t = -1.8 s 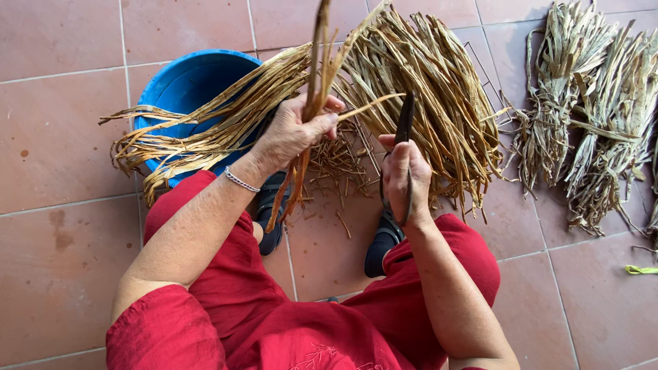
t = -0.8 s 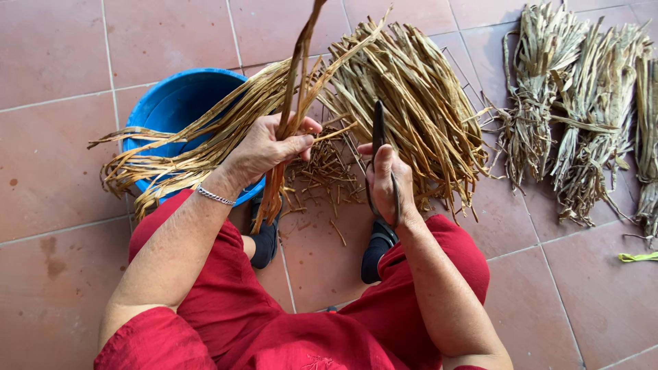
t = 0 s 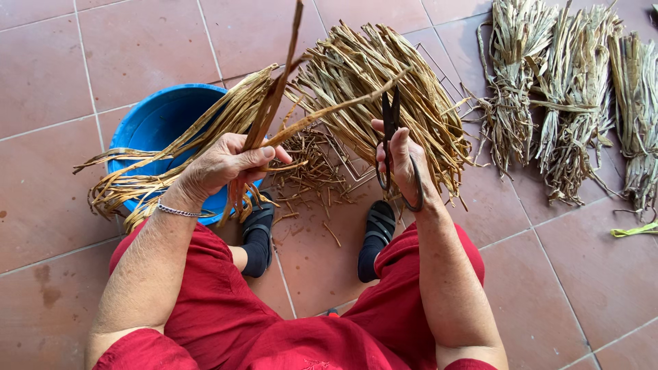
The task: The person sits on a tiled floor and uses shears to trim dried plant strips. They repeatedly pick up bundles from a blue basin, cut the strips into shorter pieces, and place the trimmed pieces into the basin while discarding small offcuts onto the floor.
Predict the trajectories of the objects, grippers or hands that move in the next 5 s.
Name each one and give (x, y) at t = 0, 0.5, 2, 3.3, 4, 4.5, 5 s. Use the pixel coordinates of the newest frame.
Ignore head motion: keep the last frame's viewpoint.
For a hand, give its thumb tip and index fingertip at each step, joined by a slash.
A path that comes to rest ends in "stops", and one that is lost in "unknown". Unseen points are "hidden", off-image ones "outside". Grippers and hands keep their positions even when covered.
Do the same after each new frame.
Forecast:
black metal shears: (393, 139) (410, 138) (368, 161) (406, 214) (373, 275) (369, 258) (344, 224)
small bunch of dried plant strips: (252, 144) (253, 143) (293, 165) (427, 22) (454, 145) hidden hidden
left hand: (273, 152)/(285, 163) (274, 135)/(281, 129) (306, 173)/(306, 169) (444, 18)/(429, 17) (445, 162)/(472, 139) (274, 144)/(272, 141) (220, 151)/(215, 142)
right hand: (405, 131)/(376, 124) (414, 137)/(391, 130) (357, 156)/(363, 152) (395, 211)/(409, 202) (359, 289)/(384, 273) (359, 269)/(376, 251) (336, 240)/(346, 215)

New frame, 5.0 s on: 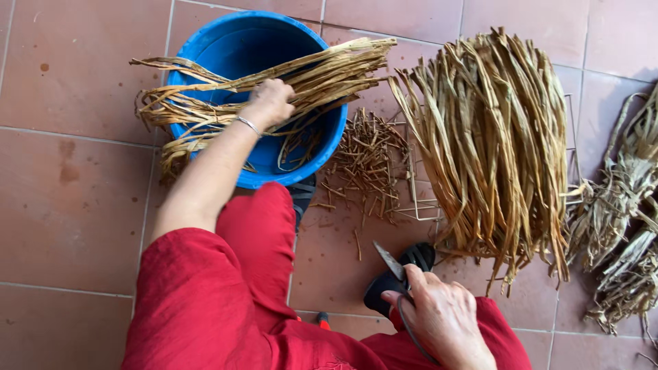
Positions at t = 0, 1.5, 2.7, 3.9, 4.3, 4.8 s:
black metal shears: (403, 282) (408, 269) (410, 256) (448, 184) (413, 184) (427, 158)
small bunch of dried plant strips: hidden (303, 119) (292, 80) (294, 65) (343, 118) (346, 154)
left hand: (294, 109)/(293, 97) (326, 116)/(322, 112) (308, 71)/(307, 64) (312, 55)/(321, 46) (359, 128)/(358, 119) (360, 162)/(361, 163)
right hand: (388, 295)/(408, 270) (395, 284)/(413, 252) (391, 265)/(411, 238) (433, 184)/(424, 167) (415, 165)/(398, 158) (401, 152)/(426, 132)

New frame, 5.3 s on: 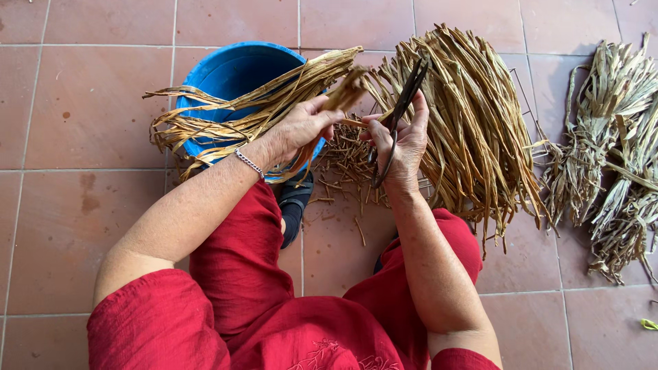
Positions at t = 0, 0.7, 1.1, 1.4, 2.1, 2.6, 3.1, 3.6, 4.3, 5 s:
black metal shears: (397, 118) (553, 138) (409, 121) (384, 114) (405, 113) (378, 127) (380, 128) (381, 127) (403, 122) (378, 132)
small bunch of dried plant strips: (324, 115) (215, 81) (339, 111) (349, 113) (341, 108) (326, 107) (334, 111) (334, 112) (330, 112) (334, 119)
single thin dried plant strip: (352, 122) (403, 128) (289, 101) stops
left hand: (339, 118)/(340, 118) (211, 53)/(213, 55) (357, 105)/(364, 101) (364, 115)/(374, 109) (355, 101)/(359, 103) (347, 102)/(347, 94) (354, 109)/(352, 105) (355, 112)/(351, 105) (342, 91)/(344, 88) (357, 108)/(360, 105)
right hand: (373, 119)/(416, 87) (516, 131)/(586, 107) (382, 135)/(445, 80) (361, 129)/(410, 75) (393, 111)/(387, 101) (377, 120)/(361, 120) (378, 121)/(365, 126) (382, 118)/(365, 129) (415, 114)/(382, 116) (378, 126)/(366, 126)

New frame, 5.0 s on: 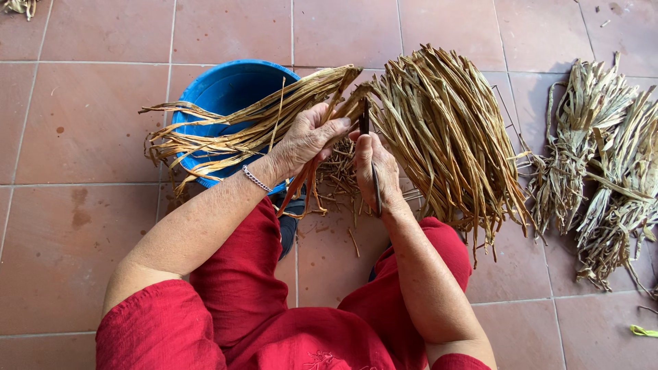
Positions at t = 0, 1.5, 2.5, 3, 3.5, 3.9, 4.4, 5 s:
black metal shears: (367, 144) (371, 141) (377, 141) (375, 142) (375, 144) (408, 137) (391, 139) (369, 154)
left hand: (346, 121)/(349, 119) (343, 121)/(340, 127) (349, 128)/(354, 116) (342, 123)/(346, 124) (344, 133)/(352, 129) (337, 124)/(344, 104) (355, 131)/(356, 125) (340, 124)/(342, 123)
right hand: (366, 138)/(355, 138) (369, 137)/(362, 136) (368, 131)/(372, 130) (370, 132)/(371, 142) (371, 138)/(374, 149) (395, 123)/(387, 128) (371, 130)/(369, 131) (372, 144)/(346, 149)

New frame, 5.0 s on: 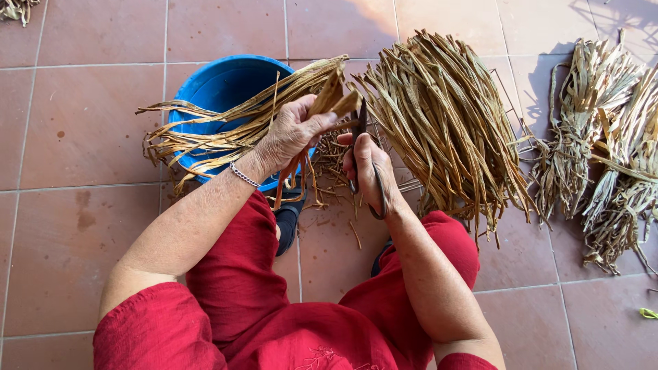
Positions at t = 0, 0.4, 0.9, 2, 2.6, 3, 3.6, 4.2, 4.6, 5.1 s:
black metal shears: (363, 146) (366, 144) (390, 133) (389, 131) (389, 134) (371, 231) (376, 270) (388, 233) (394, 183) (409, 178)
small bunch of dried plant strips: (311, 123) (321, 125) (316, 123) (343, 147) (322, 169) (309, 198) (309, 187) (309, 151) (342, 154) (341, 150)
left hand: (332, 116)/(334, 115) (341, 122)/(346, 117) (336, 122)/(337, 120) (356, 140)/(356, 128) (316, 169)/(357, 187) (295, 163)/(301, 168) (271, 124)/(277, 121) (330, 123)/(334, 121) (369, 144)/(372, 143) (365, 150)/(367, 150)
right hand: (365, 135)/(340, 141) (371, 133)/(346, 150) (405, 120)/(368, 134) (371, 121)/(369, 130) (362, 143)/(367, 142) (354, 246)/(360, 236) (369, 282)/(375, 271) (372, 229)/(364, 216) (398, 180)/(377, 169) (425, 168)/(390, 171)

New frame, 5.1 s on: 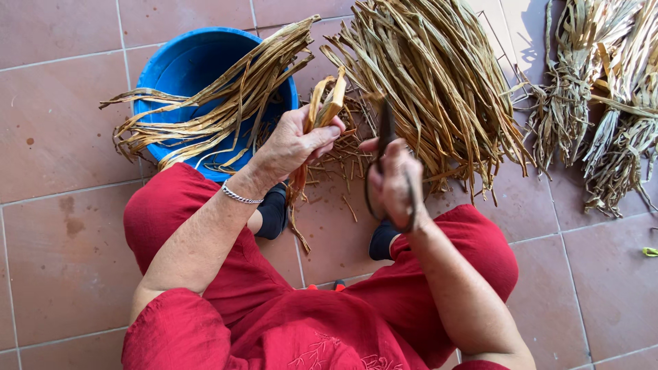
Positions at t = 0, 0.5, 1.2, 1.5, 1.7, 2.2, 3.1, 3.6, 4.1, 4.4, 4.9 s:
black metal shears: (387, 154) (366, 167) (343, 151) (347, 153) (349, 149) (359, 141) (371, 134) (360, 203) (378, 237) (399, 244) (399, 248)
small bunch of dried plant strips: (311, 134) (289, 116) (286, 130) (278, 126) (273, 124) (276, 134) (265, 133) (243, 115) (412, 110) (484, 108) (470, 110)
left hand: (336, 130)/(339, 130) (307, 91)/(323, 115) (298, 102)/(317, 132) (285, 95)/(310, 126) (279, 91)/(307, 121) (285, 107)/(308, 140) (266, 107)/(293, 141) (227, 33)/(252, 45) unknown
right hand: (401, 143)/(367, 149) (386, 146)/(346, 150) (367, 127)/(319, 142) (364, 133)/(324, 151) (367, 131)/(324, 137) (386, 114)/(333, 128) (404, 112)/(345, 121) (336, 186)/(351, 198) (360, 249)/(380, 235) (384, 258)/(401, 240) (385, 263)/(404, 244)

